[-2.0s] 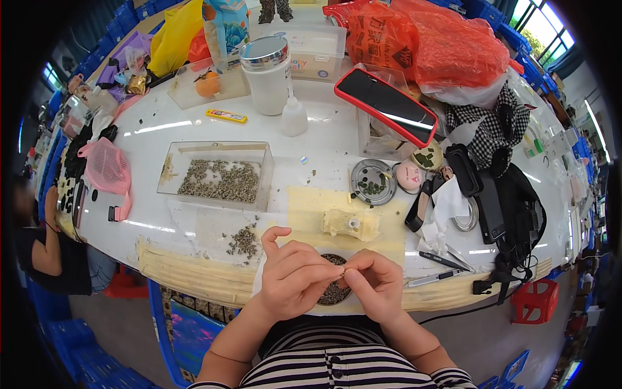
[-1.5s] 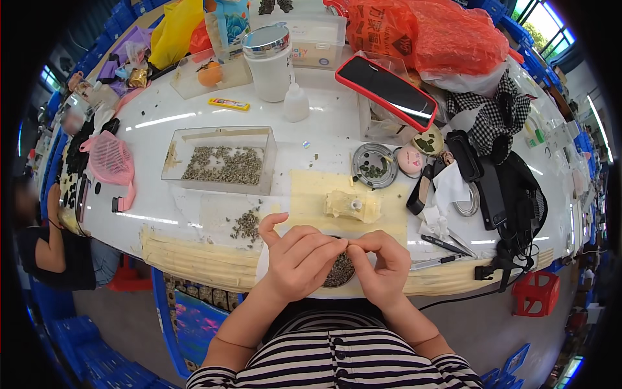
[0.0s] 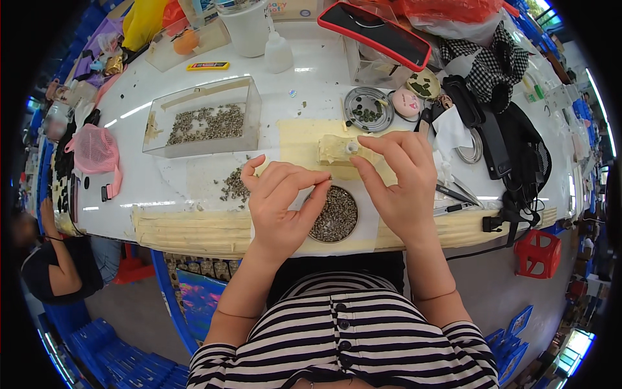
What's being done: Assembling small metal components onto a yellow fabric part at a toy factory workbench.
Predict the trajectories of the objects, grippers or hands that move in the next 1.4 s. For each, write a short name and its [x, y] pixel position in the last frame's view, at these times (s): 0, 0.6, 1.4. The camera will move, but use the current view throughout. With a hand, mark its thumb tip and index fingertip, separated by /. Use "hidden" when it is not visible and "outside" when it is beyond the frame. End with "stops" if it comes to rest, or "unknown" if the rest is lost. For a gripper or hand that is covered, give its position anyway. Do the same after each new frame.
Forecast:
right hand: [363, 158]/[368, 144] [367, 163]/[373, 162] [377, 157]/[383, 156]

